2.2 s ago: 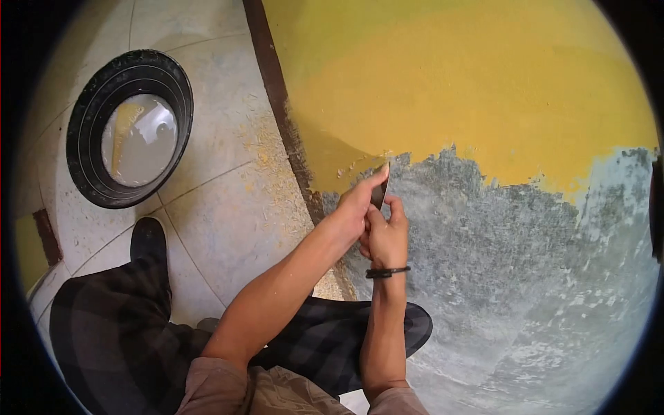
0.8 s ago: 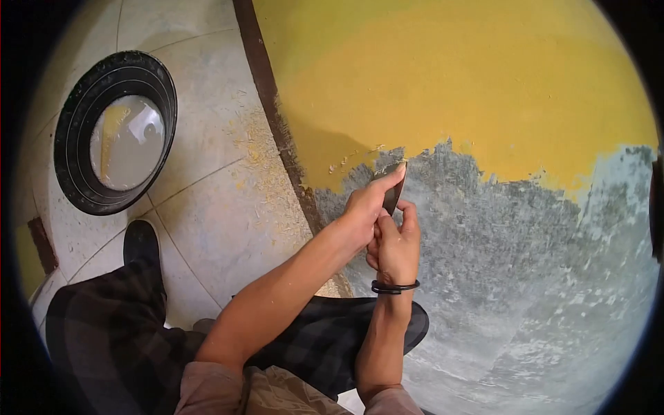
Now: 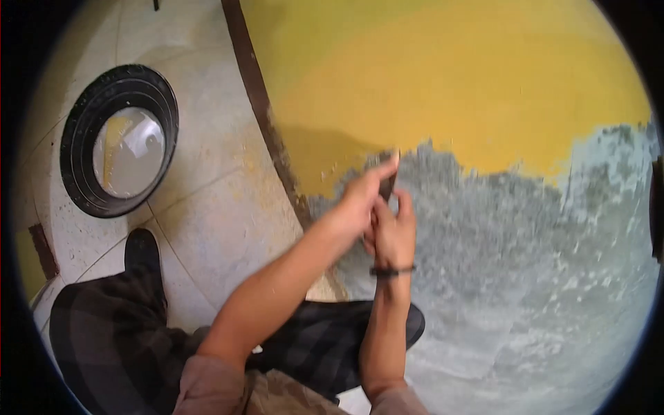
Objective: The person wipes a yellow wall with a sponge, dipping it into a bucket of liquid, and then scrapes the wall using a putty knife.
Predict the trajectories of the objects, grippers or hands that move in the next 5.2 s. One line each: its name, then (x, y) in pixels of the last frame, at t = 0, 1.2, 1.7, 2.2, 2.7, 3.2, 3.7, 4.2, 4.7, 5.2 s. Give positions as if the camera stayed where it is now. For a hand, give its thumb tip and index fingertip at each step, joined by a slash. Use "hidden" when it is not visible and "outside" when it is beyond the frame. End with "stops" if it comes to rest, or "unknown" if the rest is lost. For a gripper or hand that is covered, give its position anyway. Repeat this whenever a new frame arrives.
putty knife with wooden handle: (385, 193) (394, 183) (363, 203) (314, 225) (249, 237) (241, 223) (294, 168) (378, 232) (421, 151) hidden
left hand: (396, 158)/(391, 194) (404, 150)/(403, 182) (374, 171)/(374, 192) (256, 225)/(274, 236) (202, 211)/(208, 214) (190, 205)/(197, 208) (252, 170)/(250, 176) (280, 159)/(274, 166) (247, 146)/(244, 155) (236, 152)/(234, 163)
right hand: (377, 201)/(383, 195) (387, 191)/(394, 186) (354, 212)/(361, 206) (308, 238)/(313, 214) (254, 238)/(254, 231) (240, 240)/(240, 229) (292, 178)/(293, 158) (378, 254)/(383, 234) (442, 142)/(436, 144) (332, 214)/(332, 215)

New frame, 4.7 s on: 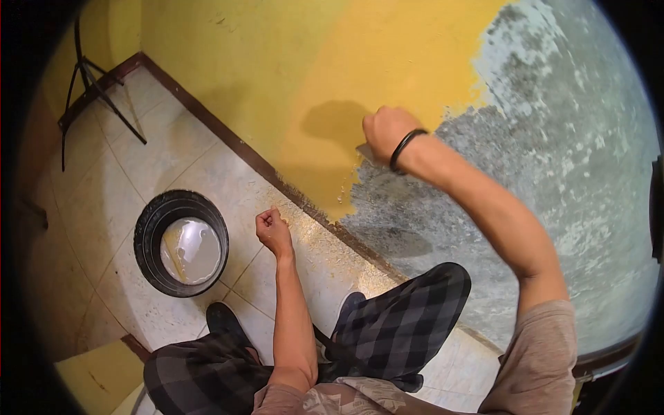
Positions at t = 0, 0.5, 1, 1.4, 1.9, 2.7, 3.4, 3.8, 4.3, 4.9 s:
putty knife with wooden handle: (368, 151) hidden hidden hidden (352, 237) (381, 228) (192, 264) (188, 261) (200, 243) (385, 207)
left hand: (273, 207)/(274, 214) (268, 215)/(271, 223) (276, 218)/(278, 226) (271, 218)/(274, 225) (280, 218)/(281, 224) (465, 120)/(453, 116) (412, 246)/(397, 236) (79, 218)/(90, 217) (97, 205)/(104, 207) (421, 200)/(413, 188)
right hand: (376, 138)/(377, 140) (352, 222)/(353, 223) (357, 209)/(358, 210) (383, 226)/(384, 227) (365, 243)/(366, 238) (390, 241)/(384, 234) (202, 249)/(202, 248) (190, 250)/(191, 248) (212, 240)/(215, 236) (393, 221)/(380, 191)

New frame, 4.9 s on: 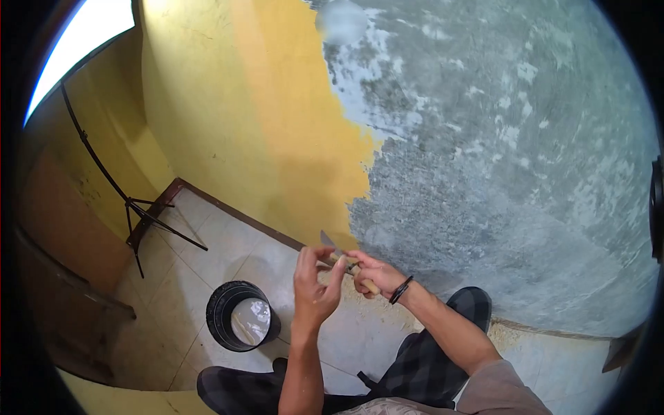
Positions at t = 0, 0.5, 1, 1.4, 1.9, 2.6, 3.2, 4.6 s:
putty knife with wooden handle: (348, 264) (394, 251) (380, 234) (382, 231) (370, 223) (360, 221) (367, 226) (373, 225)
left hand: (341, 258)/(333, 251) (388, 234)/(379, 218) (379, 226)/(371, 209) (381, 228)/(370, 210) (369, 222)/(361, 205) (363, 221)/(355, 205) (369, 221)/(363, 207) (379, 221)/(361, 201)
right hand: (353, 273)/(343, 252) (392, 257)/(390, 226) (382, 240)/(380, 222) (386, 239)/(382, 220) (376, 234)/(372, 220) (372, 229)/(364, 217) (374, 235)/(373, 222) (376, 235)/(375, 222)

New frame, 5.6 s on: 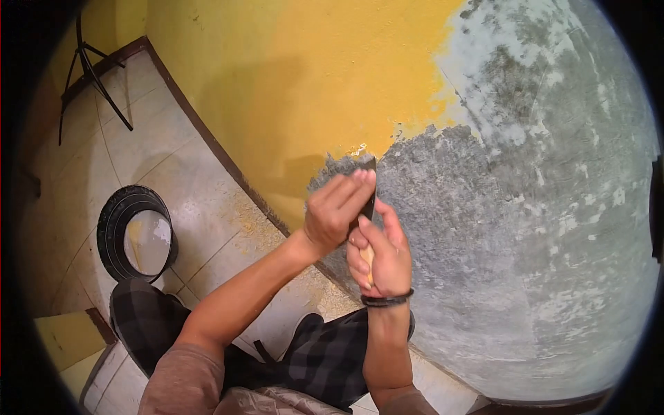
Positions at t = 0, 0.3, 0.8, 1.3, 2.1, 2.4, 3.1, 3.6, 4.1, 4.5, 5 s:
putty knife with wooden handle: (366, 214) (371, 220) (364, 221) (359, 215) (355, 210) (342, 198) (352, 203) (348, 202) (341, 198) (335, 193) (337, 191)
left hand: (371, 203)/(368, 170) (375, 209)/(371, 177) (380, 235)/(371, 186) (371, 216)/(360, 177) (369, 217)/(357, 171) (357, 194)/(347, 164) (361, 191)/(349, 163) (356, 196)/(350, 168) (356, 197)/(346, 168) (354, 205)/(340, 163) (347, 190)/(335, 159)
right hand: (364, 217)/(366, 196) (366, 223)/(371, 203) (360, 229)/(367, 209) (352, 221)/(357, 203) (349, 216)/(355, 202) (341, 206)/(345, 190) (348, 203)/(351, 190) (342, 207)/(347, 196) (338, 203)/(342, 193) (334, 199)/(339, 187) (332, 195)/(336, 185)

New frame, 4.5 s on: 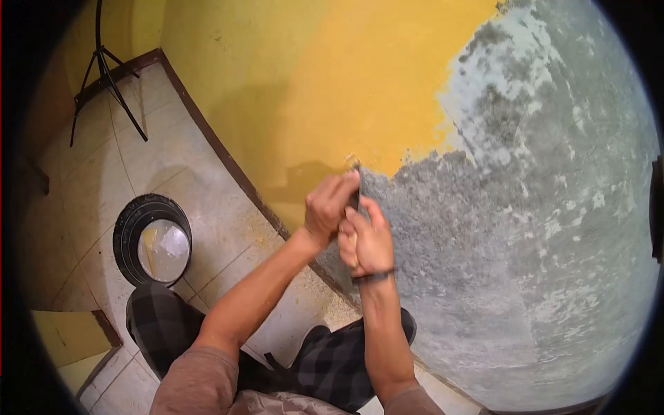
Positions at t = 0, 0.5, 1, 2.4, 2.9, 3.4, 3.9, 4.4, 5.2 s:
putty knife with wooden handle: (353, 207) (354, 207) (355, 221) (348, 215) (350, 217) (334, 196) (352, 219) (344, 204) (352, 214)
left hand: (370, 218)/(357, 182) (363, 206)/(352, 179) (363, 211)/(355, 189) (361, 214)/(351, 191) (357, 208)/(347, 186) (348, 193)/(339, 172) (359, 209)/(351, 188) (352, 199)/(348, 180) (361, 212)/(352, 187)
right hand: (352, 213)/(355, 203) (350, 210)/(353, 201) (351, 223)/(355, 214) (343, 220)/(349, 212) (341, 216)/(345, 207) (333, 204)/(338, 195) (345, 221)/(349, 213) (341, 213)/(346, 205) (349, 220)/(352, 209)

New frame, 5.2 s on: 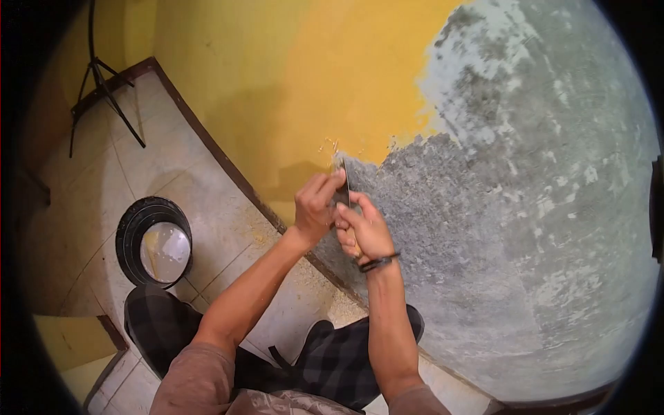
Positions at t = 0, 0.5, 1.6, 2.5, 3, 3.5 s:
putty knife with wooden handle: (343, 202) (349, 223) (338, 214) (337, 211) (324, 199) (333, 204)
left hand: (352, 201)/(342, 177) (351, 217)/(351, 201) (341, 204)/(338, 192) (338, 204)/(336, 187) (328, 193)/(324, 175) (331, 192)/(330, 180)
right hand: (341, 209)/(343, 198) (346, 230)/(349, 217) (335, 222)/(337, 214) (335, 216)/(336, 207) (322, 206)/(325, 195) (328, 205)/(330, 198)

